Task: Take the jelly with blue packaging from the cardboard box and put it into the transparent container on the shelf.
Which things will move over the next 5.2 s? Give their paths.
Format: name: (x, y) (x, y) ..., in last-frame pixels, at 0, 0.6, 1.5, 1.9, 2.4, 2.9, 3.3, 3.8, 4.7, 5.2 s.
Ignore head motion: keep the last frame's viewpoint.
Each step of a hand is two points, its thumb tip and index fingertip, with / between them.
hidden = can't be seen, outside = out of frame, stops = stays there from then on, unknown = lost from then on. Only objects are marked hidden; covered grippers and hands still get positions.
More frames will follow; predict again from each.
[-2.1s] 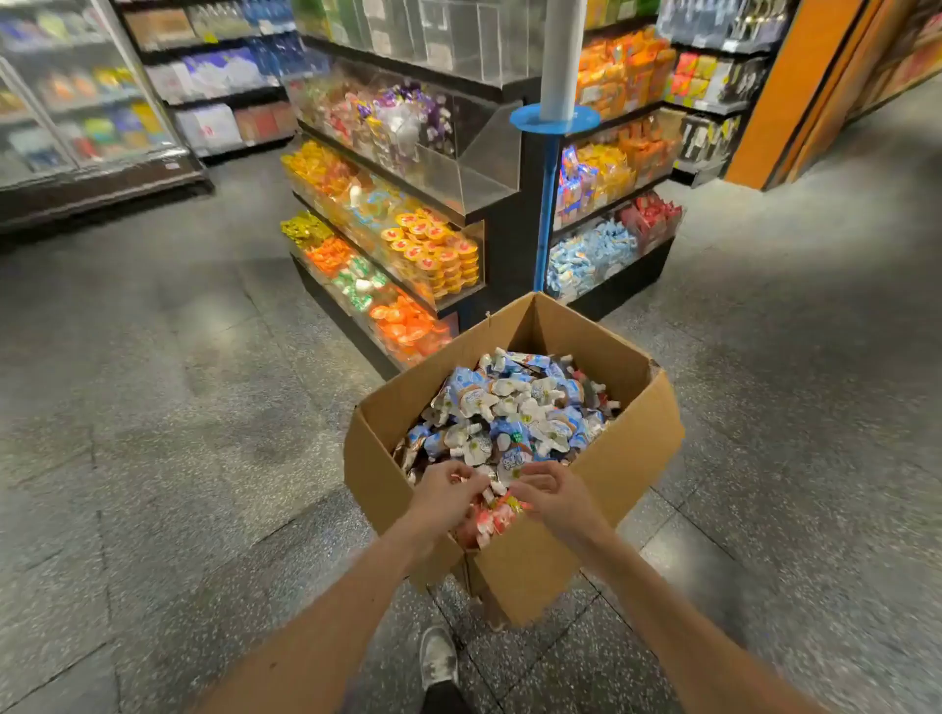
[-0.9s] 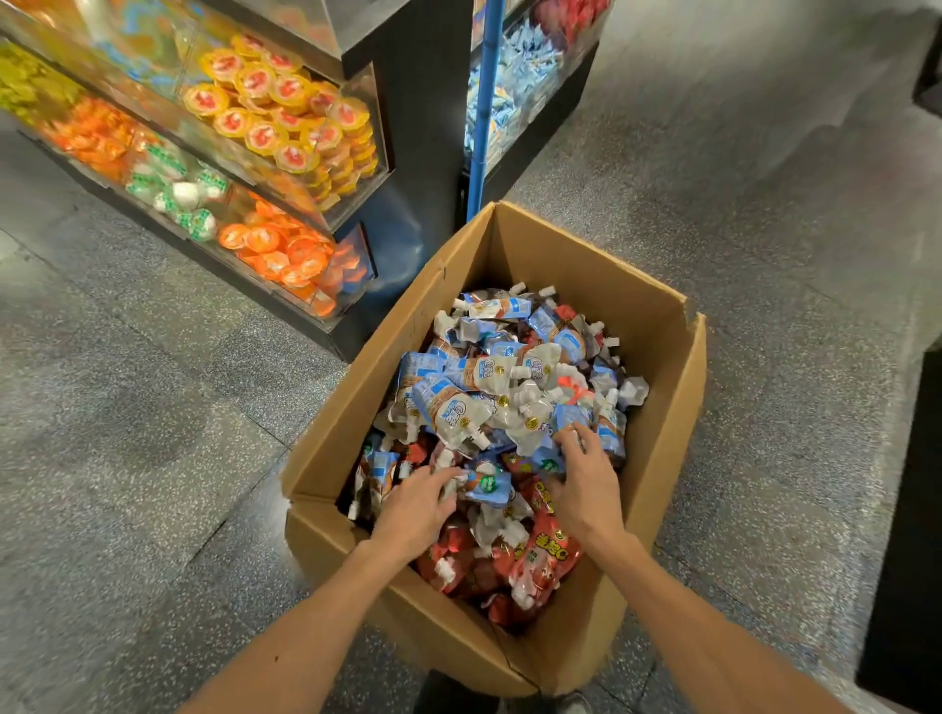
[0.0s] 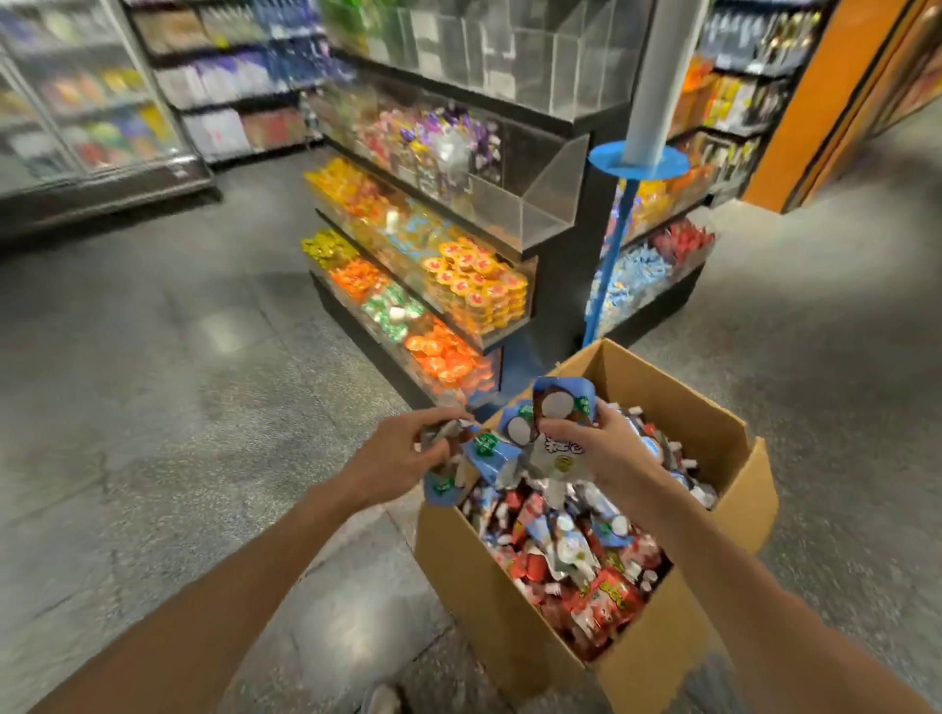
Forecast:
bunch of blue jelly pouches: (464, 456) (243, 274) (370, 140) (419, 109) (475, 128) (490, 168) (483, 154) (478, 121) stops
bunch of blue jelly pouches: (555, 430) (353, 283) (423, 174) (465, 147) (513, 173) (514, 180) (516, 187) (519, 186) (520, 190) (514, 173)
left hand: (445, 442)/(474, 418) (264, 277)/(294, 261) (401, 176)/(411, 160) (449, 155)/(444, 136) (499, 170)/(502, 167) (496, 193)/(501, 192) (496, 180)/(512, 178) (502, 191)/(519, 186) (506, 196)/(506, 205) (499, 190)/(499, 190)
right hand: (536, 431)/(544, 406) (341, 257)/(334, 266) (412, 156)/(419, 178) (457, 131)/(469, 154) (517, 168)/(512, 168) (513, 174)/(513, 178) (515, 176)/(518, 190) (521, 179)/(519, 186) (518, 182)/(518, 194) (515, 163)/(514, 172)

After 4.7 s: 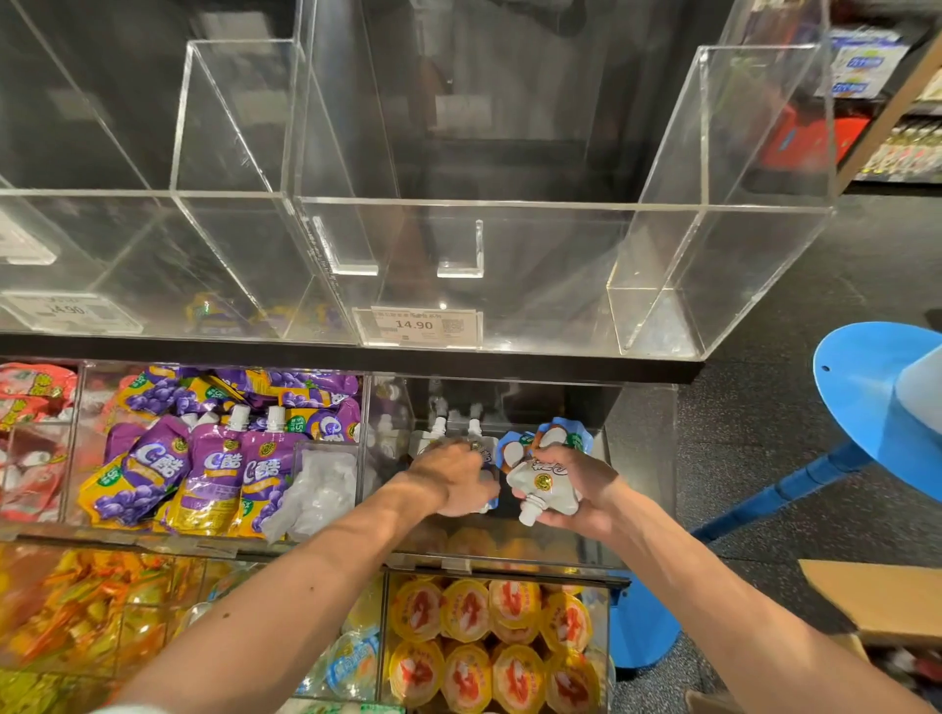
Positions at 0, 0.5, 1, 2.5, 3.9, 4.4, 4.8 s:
bunch of blue jelly pouches: (542, 468) (539, 465) (559, 461) (504, 464) stops
left hand: (495, 477)/(481, 473) (507, 503)/(487, 484) (512, 476)/(479, 472) (525, 468)/(523, 477) outside outside outside
right hand: (526, 456)/(523, 462) (516, 439)/(515, 449) (551, 439)/(568, 413) (555, 470)/(558, 478) outside outside outside

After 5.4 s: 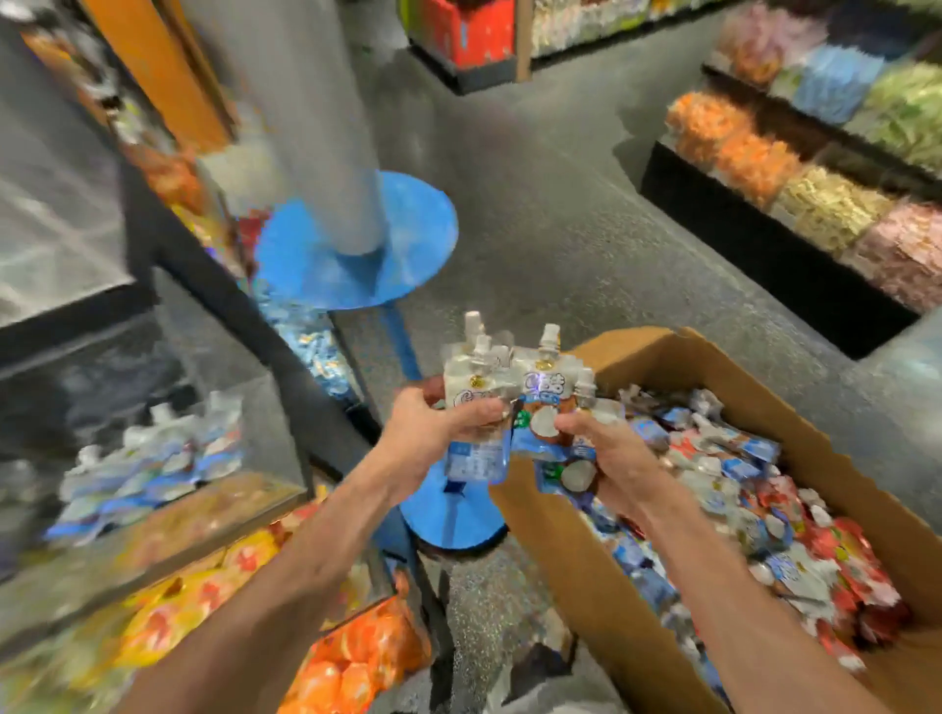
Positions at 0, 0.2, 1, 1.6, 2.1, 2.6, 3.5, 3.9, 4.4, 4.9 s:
bunch of blue jelly pouches: (477, 408) (299, 424) (67, 503) outside (95, 481) (95, 486) (111, 485) (132, 477) (77, 496) (77, 496)
bunch of blue jelly pouches: (556, 420) (377, 427) (83, 462) (79, 445) (102, 462) (105, 458) (128, 457) (138, 453) (159, 442) (219, 432)
left hand: (501, 412)/(495, 395) (314, 430)/(306, 413) (22, 498)/(34, 485) outside (40, 484)/(22, 442) (38, 472)/(37, 470) (76, 462)/(65, 473) (100, 455)/(72, 445) (101, 443)/(74, 436) (151, 438)/(126, 432)
right hand: (552, 422)/(541, 426) (351, 444)/(350, 437) (17, 487)/(65, 472) (28, 462)/(48, 473) (60, 463)/(85, 468) (50, 454)/(88, 461) (95, 446)/(110, 451) (101, 451)/(111, 456) (137, 422)/(134, 432) (200, 399)/(235, 385)

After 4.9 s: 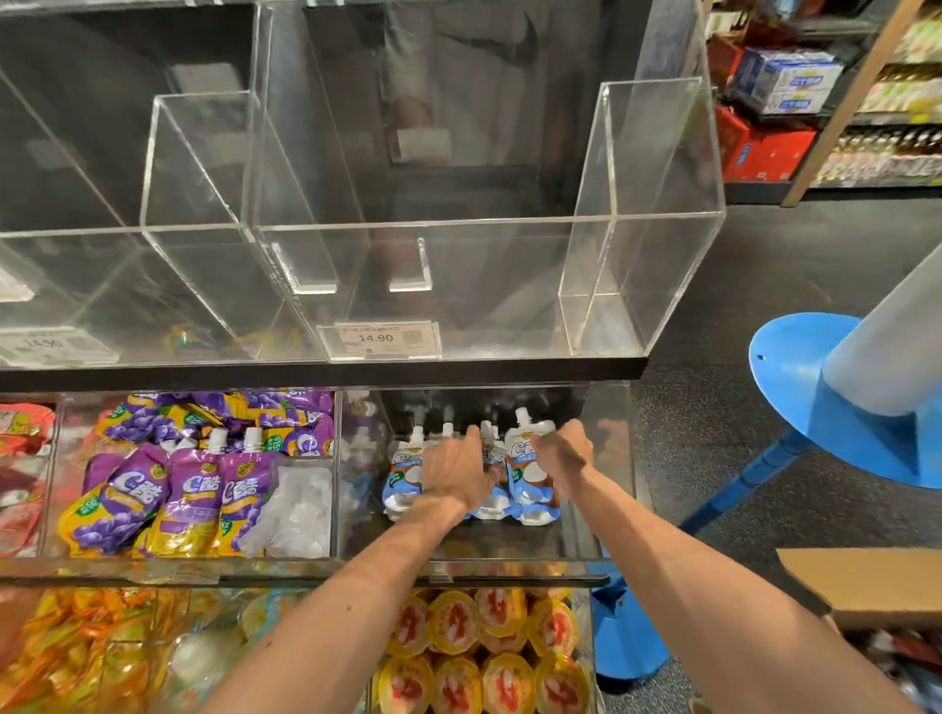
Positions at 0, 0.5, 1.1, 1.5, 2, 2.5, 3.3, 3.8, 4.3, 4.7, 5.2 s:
bunch of blue jelly pouches: (530, 474) (493, 468) stops
bunch of blue jelly pouches: hidden hidden hidden outside outside outside outside outside (455, 583) (502, 490) (433, 505)
bunch of blue jelly pouches: hidden hidden hidden hidden outside outside outside outside (602, 641) (580, 508) (580, 507)
left hand: (499, 460)/(478, 444) (488, 450)/(486, 459) outside outside outside/(906, 709) outside outside (603, 643)/(631, 614) (417, 521)/(432, 484) (462, 465)/(462, 442) (408, 500)/(442, 463)
right hand: (536, 440)/(558, 438) (514, 444)/(537, 434) outside outside outside outside outside outside/(683, 652) (672, 596)/(545, 526) (616, 447)/(519, 455) (617, 454)/(567, 470)

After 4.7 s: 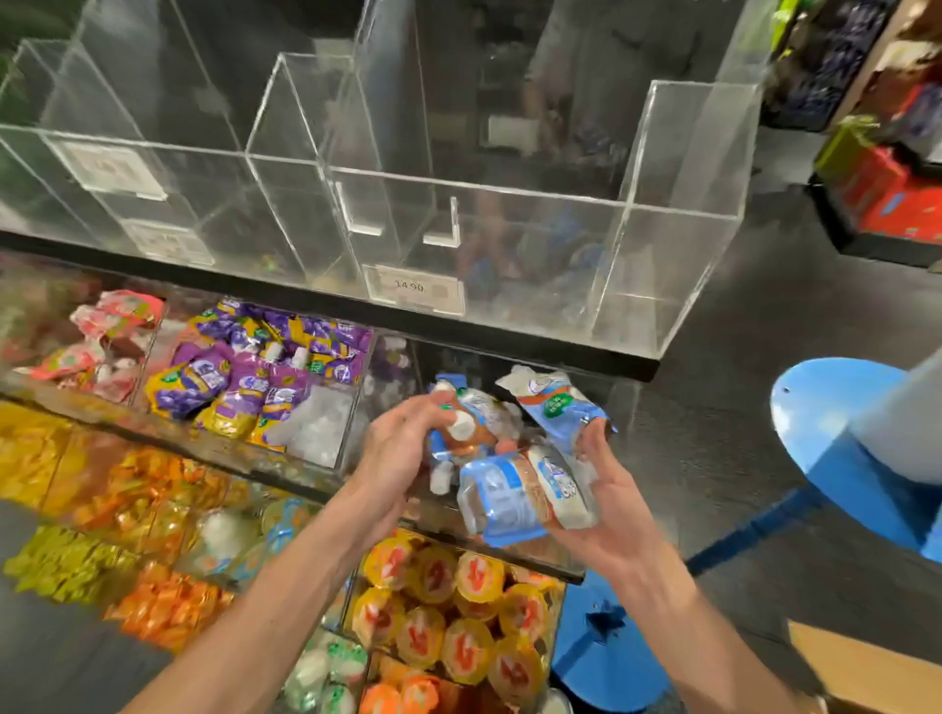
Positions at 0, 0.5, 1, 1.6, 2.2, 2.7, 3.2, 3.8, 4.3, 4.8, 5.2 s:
bunch of blue jelly pouches: (468, 427) (407, 428) (423, 452) (418, 459) (371, 440) stops
bunch of blue jelly pouches: (536, 464) (540, 468) (545, 473) (503, 481) (483, 467) (528, 475) (526, 473) (508, 448) (492, 475) (509, 494) (522, 504)
left hand: (456, 415)/(464, 397) (407, 438)/(447, 417) (430, 465)/(407, 472) (419, 490)/(431, 469) (456, 466)/(446, 446) (403, 469)/(409, 469) (474, 432)/(471, 437) (485, 408)/(490, 418) (492, 475)/(500, 474) (507, 514)/(492, 479) (503, 521)/(518, 500)
right hand: (583, 419)/(504, 415) (587, 429)/(545, 440) (584, 431)/(540, 438) (526, 437)/(494, 446) (500, 415)/(468, 433) (543, 421)/(520, 438) (540, 419)/(518, 438) (539, 450)/(536, 443) (521, 417)/(509, 432) (526, 490)/(537, 463) (550, 491)/(548, 475)

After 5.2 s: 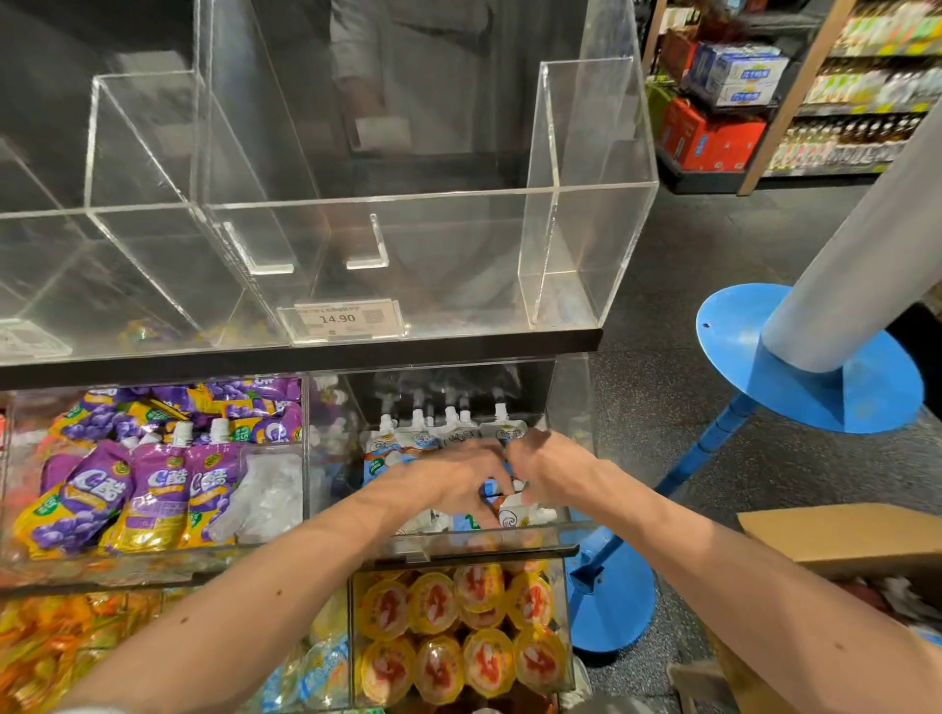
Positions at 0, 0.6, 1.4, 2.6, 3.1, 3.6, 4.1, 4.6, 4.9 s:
bunch of blue jelly pouches: (508, 501) (489, 496) (489, 496) (489, 496) (489, 496) (489, 496) (489, 496) hidden hidden
bunch of blue jelly pouches: hidden hidden outside outside outside outside (911, 572) (509, 595) (469, 592)
bunch of blue jelly pouches: hidden hidden outside outside outside outside outside (611, 571) (557, 525)
left hand: (495, 524)/(501, 499) (474, 487)/(478, 480) outside outside outside/(910, 627) outside/(940, 623) outside/(934, 561) (574, 594)/(563, 530) (538, 540)/(542, 535)
right hand: (529, 479)/(522, 464) (510, 477)/(523, 483) outside outside outside outside outside/(931, 579) (594, 599)/(518, 537) (532, 533)/(493, 511)

